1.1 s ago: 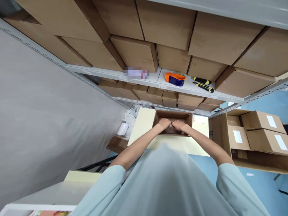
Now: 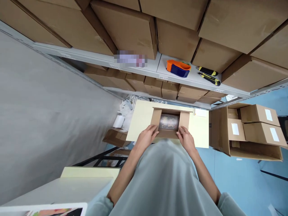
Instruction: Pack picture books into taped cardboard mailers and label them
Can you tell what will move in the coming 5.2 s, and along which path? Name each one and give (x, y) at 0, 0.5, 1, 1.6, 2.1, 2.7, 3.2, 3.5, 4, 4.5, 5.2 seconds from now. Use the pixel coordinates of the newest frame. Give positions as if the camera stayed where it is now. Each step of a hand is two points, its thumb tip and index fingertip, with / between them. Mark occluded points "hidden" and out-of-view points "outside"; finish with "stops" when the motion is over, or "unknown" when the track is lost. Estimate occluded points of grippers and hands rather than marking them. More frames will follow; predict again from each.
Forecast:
brown cardboard mailer box with white label: (171, 123) (171, 120) (170, 122) (170, 121) (167, 121) (163, 122) (163, 122) (163, 122) (163, 122) (163, 122) (159, 120)
orange and blue tape dispenser: (178, 68) (178, 68) (178, 68) (178, 68) (178, 68) (175, 83) (171, 101) (170, 114) (160, 124) (162, 132) (176, 116)
left hand: (157, 132)/(158, 127) (163, 123)/(155, 111) (157, 123)/(159, 120) (156, 119)/(155, 118) (156, 114)/(158, 111) (169, 86)/(172, 83) (161, 114)/(162, 112) (156, 124)/(157, 120) (136, 128)/(139, 122) (142, 133)/(145, 135) (147, 120)/(149, 122)
right hand: (178, 133)/(178, 128) (177, 125)/(187, 118) (185, 124)/(186, 121) (187, 122)/(187, 121) (186, 114)/(186, 112) unknown

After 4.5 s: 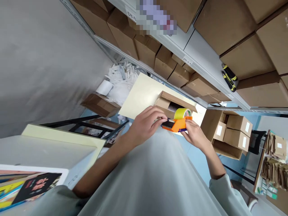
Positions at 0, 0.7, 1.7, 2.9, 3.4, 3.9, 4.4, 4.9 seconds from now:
brown cardboard mailer box with white label: (173, 107) (170, 107) (169, 106) (182, 114) (182, 115) (181, 114) (181, 114) (172, 111)
orange and blue tape dispenser: (178, 121) (188, 109) (176, 109) (192, 119) (211, 129) (201, 126) (196, 119) (206, 86)
left hand: (165, 118)/(165, 121) (159, 103)/(157, 105) (156, 98)/(152, 100) (169, 106)/(166, 105) (168, 106)/(166, 105) (168, 106)/(165, 105) (166, 105)/(163, 105) (182, 93)/(183, 86)
right hand: (179, 130)/(180, 129) (193, 114)/(194, 113) (172, 110)/(181, 114) (189, 122)/(196, 125) (210, 132)/(214, 133) (194, 124)/(198, 126) (196, 120)/(196, 122) (205, 94)/(207, 91)

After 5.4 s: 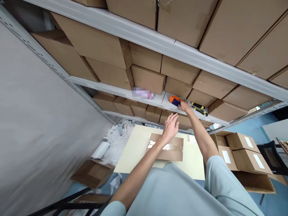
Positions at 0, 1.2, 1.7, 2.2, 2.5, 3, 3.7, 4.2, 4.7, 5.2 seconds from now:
brown cardboard mailer box with white label: (166, 148) (167, 147) (168, 140) (165, 146) (163, 145) (162, 145) (164, 143) stops
orange and blue tape dispenser: (176, 101) (178, 101) (178, 101) (178, 101) (178, 101) (176, 102) (186, 146) (188, 161) (191, 162) (190, 165)
left hand: (177, 122)/(179, 115) (156, 142)/(153, 140) (153, 147)/(152, 141) (147, 154)/(147, 148) (144, 146)/(145, 140) (141, 149)/(145, 144) (185, 157)/(184, 154) (185, 168)/(182, 161) (185, 174)/(186, 171) (183, 175)/(183, 175)
right hand: (179, 104)/(180, 101) (181, 144)/(180, 143) (183, 151)/(183, 148) (174, 163)/(177, 156) (179, 123)/(184, 117) (177, 106)/(179, 102) (187, 153)/(183, 148) (191, 167)/(189, 166) (194, 165)/(193, 167) (193, 170)/(191, 170)

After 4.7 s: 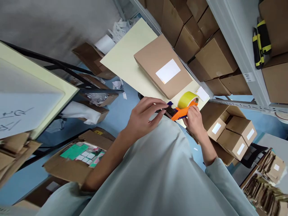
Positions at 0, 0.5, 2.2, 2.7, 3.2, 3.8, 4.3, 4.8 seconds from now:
brown cardboard mailer box with white label: (163, 67) (163, 67) (156, 64) (159, 63) (151, 56) (154, 55) (159, 59) (166, 73)
orange and blue tape dispenser: (182, 107) (178, 110) (183, 111) (184, 112) (156, 104) (174, 111) (189, 94) (168, 103)
left hand: (165, 110)/(169, 108) (162, 111)/(163, 111) (158, 86)/(158, 84) (174, 86)/(162, 79) (144, 65)/(130, 56) (149, 65)/(140, 56) (150, 66)/(138, 54) (164, 72)/(163, 57)
right hand: (182, 113)/(180, 113) (177, 117)/(176, 115) (180, 116)/(183, 113) (181, 117)/(184, 115) (158, 110)/(158, 105) (174, 116)/(175, 114) (187, 97)/(189, 97) (172, 109)/(170, 106)

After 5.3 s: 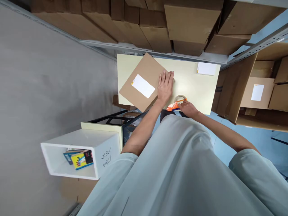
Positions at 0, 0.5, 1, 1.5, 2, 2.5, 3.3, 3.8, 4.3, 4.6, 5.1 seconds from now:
orange and blue tape dispenser: (177, 104) (197, 99) (188, 88) (187, 88) (176, 102) (195, 81) (180, 57) outside outside outside outside
left hand: (174, 81)/(175, 74) (171, 92)/(176, 86) (168, 100)/(171, 98) (170, 74)/(163, 66) (168, 93)/(170, 85) (168, 93)/(171, 86) (169, 93)/(172, 84) outside (127, 60)/(114, 35) (140, 101)/(127, 95) (153, 103)/(150, 102)
right hand: (182, 107)/(179, 104) (199, 105)/(199, 103) (191, 93)/(191, 90) (191, 93)/(190, 90) (182, 104)/(177, 101) (200, 85)/(198, 82) (179, 62)/(184, 57) outside outside (178, 60)/(181, 55) (174, 88)/(172, 84)

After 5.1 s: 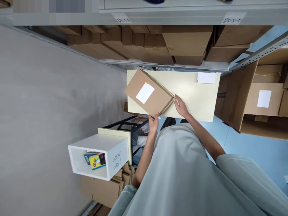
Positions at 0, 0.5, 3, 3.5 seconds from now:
brown cardboard mailer box with white label: (149, 94) (149, 95) (161, 97) (162, 96)
left hand: (157, 113)/(154, 112) (158, 112)/(155, 111) (139, 101)/(139, 94) (146, 90)/(145, 87)
right hand: (174, 99)/(173, 95) (170, 87)/(165, 91) (173, 107)/(181, 96) (178, 92)/(183, 86)

